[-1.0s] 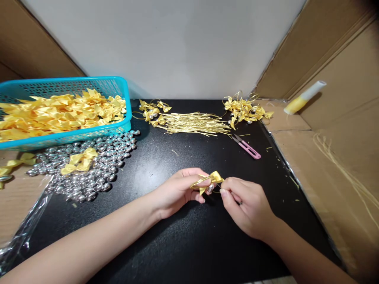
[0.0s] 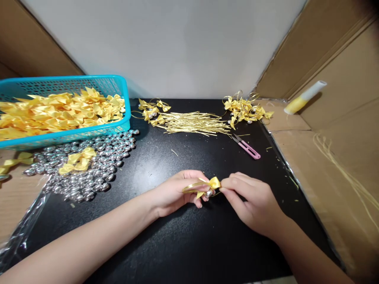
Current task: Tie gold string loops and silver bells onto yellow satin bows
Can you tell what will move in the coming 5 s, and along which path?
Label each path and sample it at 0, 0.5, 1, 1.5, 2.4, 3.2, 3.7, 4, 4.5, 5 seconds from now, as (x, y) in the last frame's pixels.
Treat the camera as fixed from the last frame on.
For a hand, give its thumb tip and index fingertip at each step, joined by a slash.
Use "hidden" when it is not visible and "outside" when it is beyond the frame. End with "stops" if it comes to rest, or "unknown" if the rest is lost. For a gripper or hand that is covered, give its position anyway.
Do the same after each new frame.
yellow satin bow with silver bell and gold loop: (209, 187) (209, 187) (210, 188) (210, 186) (212, 190) (211, 190) (209, 183) (210, 184) (208, 178) (206, 183)
sewing needle with yellow thread: (220, 188) (221, 187) (219, 189) (219, 188) (220, 192) (220, 191) (219, 182) (219, 184) (210, 183) (208, 182)
left hand: (214, 189)/(208, 190) (212, 187)/(206, 190) (215, 190)/(208, 192) (212, 186)/(208, 190) (215, 188)/(208, 193) (214, 188)/(209, 194) (212, 184)/(207, 188) (213, 185)/(208, 189) (213, 179)/(210, 182) (216, 186)/(209, 188)
right hand: (223, 188)/(219, 196) (226, 187)/(221, 195) (222, 189)/(218, 198) (222, 188)/(218, 195) (225, 189)/(225, 201) (223, 190)/(220, 200) (224, 183)/(223, 190) (221, 181)/(220, 189) (217, 186)/(211, 183) (215, 182)/(210, 182)

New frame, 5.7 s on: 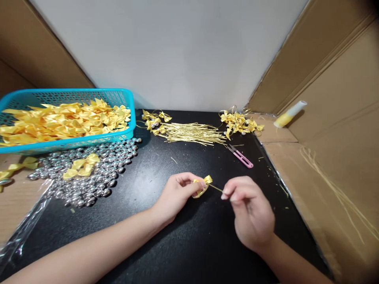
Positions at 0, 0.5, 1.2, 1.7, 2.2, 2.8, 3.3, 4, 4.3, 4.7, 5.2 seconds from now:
yellow satin bow with silver bell and gold loop: (204, 184) (203, 178) (202, 176) (202, 176) (203, 177) (201, 177) (200, 176) (200, 180) (200, 180) (202, 183) (203, 187)
sewing needle with yellow thread: (227, 194) (240, 182) (239, 172) (243, 171) (250, 178) (301, 188) (273, 183) (304, 187) (258, 179) (257, 170) (302, 181)
left hand: (208, 183)/(205, 187) (207, 179)/(205, 180) (205, 177)/(204, 177) (206, 177)/(204, 178) (206, 178)/(205, 179) (205, 176)/(204, 180) (203, 175)/(201, 179) (202, 179)/(201, 182) (203, 180)/(197, 180) (204, 182)/(201, 186) (205, 185)/(208, 185)
right hand: (235, 195)/(230, 202) (242, 181)/(247, 180) (239, 173)/(244, 174) (243, 173)/(246, 165) (248, 178)/(252, 177) (289, 198)/(290, 202) (269, 185)/(273, 188) (293, 190)/(297, 196) (260, 179)/(259, 178) (258, 167)/(259, 166) (294, 185)/(293, 187)

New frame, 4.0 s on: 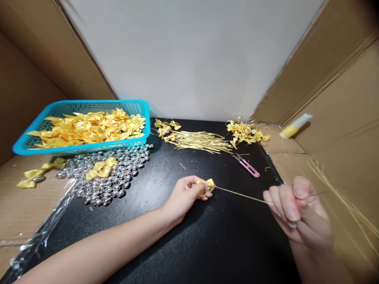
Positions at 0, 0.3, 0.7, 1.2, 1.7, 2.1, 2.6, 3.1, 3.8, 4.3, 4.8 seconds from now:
yellow satin bow with silver bell and gold loop: (208, 186) (209, 186) (210, 189) (211, 193) (210, 190) (209, 185) (213, 186) stops
sewing needle with yellow thread: (309, 196) (266, 187) (264, 179) (307, 190) (246, 191) (221, 194) (217, 195) stops
left hand: (210, 185)/(209, 188) (211, 186)/(205, 186) (213, 189)/(209, 192) (213, 192)/(216, 192) (210, 187)/(214, 188) (205, 192)/(217, 183) (214, 192)/(219, 181) (213, 185)/(219, 181) stops
right hand: (298, 199)/(303, 204) (267, 187)/(266, 187) (264, 176)/(266, 175) (299, 194)/(299, 196) (248, 190)/(247, 192) (226, 196)/(225, 202) (224, 198)/(221, 206) stops

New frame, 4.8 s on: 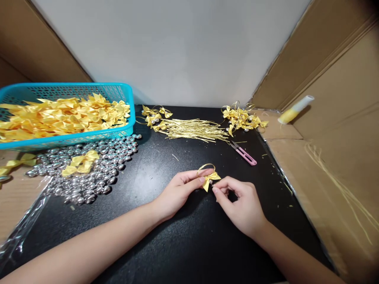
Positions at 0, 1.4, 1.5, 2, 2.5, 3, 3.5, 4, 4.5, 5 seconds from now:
left hand: (208, 179)/(213, 171) (208, 179)/(201, 180) (207, 179)/(201, 180) (209, 181)/(203, 183) (212, 188)/(207, 190) (205, 180)/(201, 183) (206, 182)/(203, 184) (202, 182)/(204, 183) (202, 182)/(202, 188) (202, 182)/(201, 186)
right hand: (217, 189)/(216, 197) (211, 187)/(212, 194) (210, 187)/(212, 195) (211, 189)/(214, 195) (211, 187)/(213, 194) (210, 191)/(213, 196) stops

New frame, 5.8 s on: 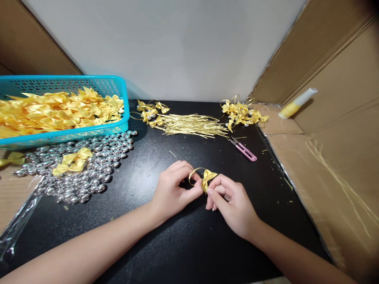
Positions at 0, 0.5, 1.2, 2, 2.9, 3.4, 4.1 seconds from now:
yellow satin bow with silver bell and gold loop: (207, 178) (208, 179) (206, 179) (206, 181) stops
sewing needle with yellow thread: (207, 188) (207, 189) (207, 187) (214, 184) (212, 187) (211, 184) (207, 184)
left hand: (199, 179)/(199, 186) (201, 181)/(200, 188) (196, 175)/(196, 178) (211, 184)/(206, 192) (214, 192)/(205, 195) (214, 188)/(202, 194) (214, 192)/(203, 192)
right hand: (208, 189)/(211, 197) (207, 191)/(210, 197) (207, 187)/(210, 195) (216, 184)/(213, 189) (217, 187)/(212, 193) (215, 186)/(211, 191) (214, 185)/(206, 184)

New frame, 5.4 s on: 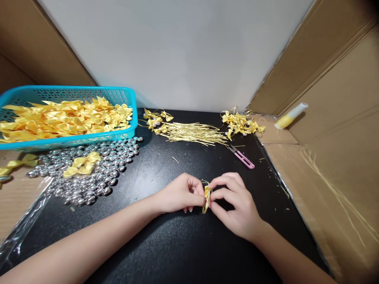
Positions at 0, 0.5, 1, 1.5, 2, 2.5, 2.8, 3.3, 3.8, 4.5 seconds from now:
yellow satin bow with silver bell and gold loop: (207, 196) (207, 194) (206, 195) (207, 194) (205, 191) (205, 190) (205, 188) (202, 183) (204, 185) (207, 192)
sewing needle with yellow thread: (208, 197) (207, 195) (208, 196) (210, 196) (206, 193) (236, 185) (298, 193) (276, 204) (260, 208) (284, 232)
left hand: (211, 205)/(203, 206) (209, 202)/(199, 202) (208, 204)/(200, 205) (207, 203)/(199, 203) (210, 198)/(199, 200) (209, 195)/(197, 196) (207, 192)/(198, 194) (208, 188)/(198, 184) (209, 188)/(208, 181) (212, 187)/(205, 188)
right hand: (211, 198)/(211, 203) (207, 209)/(214, 197) (212, 197)/(208, 202) (219, 195)/(212, 198) (211, 192)/(207, 195) (238, 185)/(238, 186) (291, 195)/(297, 192) (276, 208)/(273, 203) (257, 211)/(260, 207) (288, 242)/(288, 231)

